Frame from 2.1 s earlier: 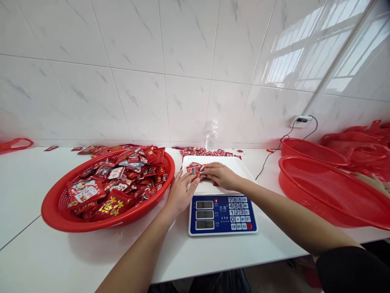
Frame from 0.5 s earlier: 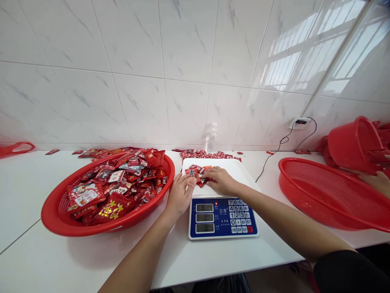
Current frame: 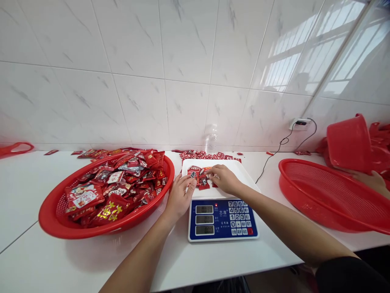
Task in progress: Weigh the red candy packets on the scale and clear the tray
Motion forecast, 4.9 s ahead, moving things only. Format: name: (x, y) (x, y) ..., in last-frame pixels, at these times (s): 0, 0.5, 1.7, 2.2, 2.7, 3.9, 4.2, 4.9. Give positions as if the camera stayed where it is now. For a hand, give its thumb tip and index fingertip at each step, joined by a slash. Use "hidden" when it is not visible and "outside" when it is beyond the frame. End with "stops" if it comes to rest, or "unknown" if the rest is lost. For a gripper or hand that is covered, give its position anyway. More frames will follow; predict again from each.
left hand: (195, 182)/(198, 181) (194, 182)/(197, 182) (195, 181)/(197, 175) (162, 184)/(162, 182) (148, 200)/(147, 203) unknown
right hand: (210, 177)/(206, 175) (214, 176)/(209, 174) (250, 177)/(246, 173) (270, 187)/(267, 181) (266, 190)/(263, 185) (265, 190)/(262, 186) stops

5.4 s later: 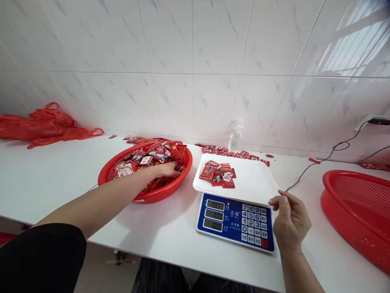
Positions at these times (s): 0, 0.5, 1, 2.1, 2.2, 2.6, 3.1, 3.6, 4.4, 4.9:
handful of dark red candy packets: (225, 176) (225, 176) (225, 176) (225, 173) (225, 173) (230, 169) (336, 169) hidden hidden hidden
handful of red printed candy packets: (209, 171) (209, 171) (209, 171) (209, 171) (209, 171) (209, 171) (209, 171) (209, 171) (212, 167) (253, 152)
left hand: (183, 174)/(180, 172) (186, 157)/(181, 153) (215, 161)/(214, 159) (192, 187)/(195, 180) (191, 187)/(195, 179) (193, 187)/(197, 181) stops
right hand: (283, 198)/(279, 193) (283, 197)/(279, 191) (283, 196)/(277, 190) (223, 176)/(225, 160) (222, 175)/(225, 160) (231, 173)/(228, 163) (323, 170)/(324, 163) (261, 175)/(264, 163) (210, 171)/(209, 168) (248, 153)/(250, 156)

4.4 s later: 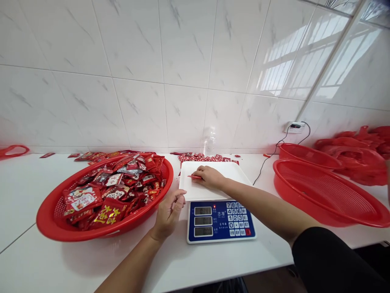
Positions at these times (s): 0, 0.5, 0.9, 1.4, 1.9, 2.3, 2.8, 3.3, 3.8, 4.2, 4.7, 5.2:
handful of red printed candy packets: (196, 176) (230, 157) (293, 163) hidden hidden hidden hidden hidden hidden hidden hidden hidden
bunch of small red candy packets: hidden hidden hidden hidden hidden hidden hidden hidden hidden hidden (208, 180) (217, 180)
bunch of orange-red wrapped candies: hidden hidden hidden hidden hidden hidden hidden hidden (143, 170) (162, 163) (198, 161) (203, 160)
left hand: (181, 199)/(186, 194) (181, 198)/(186, 194) (183, 198)/(187, 196) (184, 200)/(189, 199) (153, 198)/(155, 196) (155, 212)/(163, 191) (161, 212)/(165, 202) unknown
right hand: (194, 180)/(192, 177) (226, 158)/(227, 161) (287, 161)/(292, 167) (255, 168)/(258, 158) (221, 199)/(219, 188) (223, 201)/(219, 194) (222, 200)/(217, 194) (222, 200)/(217, 194) (221, 200)/(217, 194) (222, 199)/(217, 194) (224, 195)/(219, 190) (225, 193)/(220, 188)

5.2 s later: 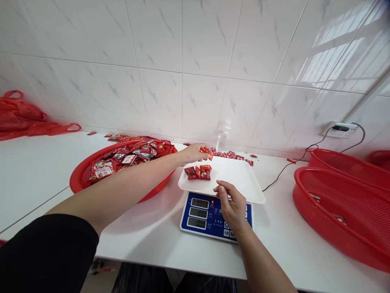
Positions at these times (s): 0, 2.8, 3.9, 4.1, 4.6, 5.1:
bunch of orange-red wrapped candies: (207, 152) hidden (233, 185) stops
left hand: (211, 158)/(211, 154) (168, 160)/(170, 148) (203, 160)/(203, 160) (183, 150)/(184, 150) unknown

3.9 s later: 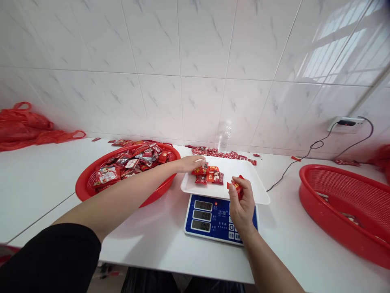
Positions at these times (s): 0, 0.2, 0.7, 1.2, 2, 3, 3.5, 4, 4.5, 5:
bunch of small red candy packets: (209, 175) (209, 175) (209, 175) (209, 175) (209, 175) (209, 175) (209, 175) (209, 175) (209, 175) (190, 172)
bunch of orange-red wrapped candies: (236, 186) (236, 187) (235, 190) (235, 188) (235, 188) (235, 186) (228, 188) (197, 199) (167, 209) (166, 212)
left hand: (205, 161)/(205, 161) (185, 152)/(186, 152) unknown
right hand: (232, 187)/(232, 179) (231, 188)/(232, 179) (230, 190)/(231, 182) (230, 190)/(231, 180) (230, 189)/(230, 179) (228, 185)/(230, 174) (222, 187)/(222, 177) (187, 231)/(185, 224) (195, 197)/(195, 177) (190, 186)/(194, 166)

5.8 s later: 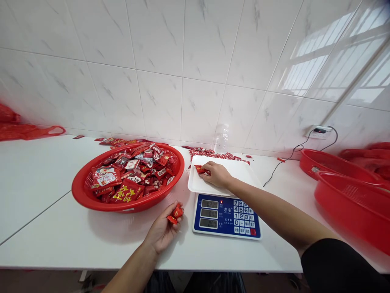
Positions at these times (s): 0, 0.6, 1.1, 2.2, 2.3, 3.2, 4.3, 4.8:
bunch of small red candy packets: (202, 170) (239, 154) (301, 169) (306, 178) (305, 178) hidden hidden hidden
bunch of orange-red wrapped candies: (175, 214) (176, 214) (175, 214) (175, 215) (175, 214) (175, 214) (215, 171) (222, 171)
left hand: (177, 204)/(180, 204) (177, 204)/(180, 204) (177, 204)/(181, 205) (177, 204)/(180, 205) (177, 204)/(180, 204) (177, 204)/(180, 204) (212, 179)/(215, 173) (222, 175)/(218, 172)
right hand: (201, 174)/(200, 171) (236, 153)/(236, 151) (297, 169)/(299, 168) (296, 175)/(304, 178) (294, 174)/(304, 179) (287, 169)/(291, 168) (232, 185)/(228, 176) (232, 188)/(229, 180)

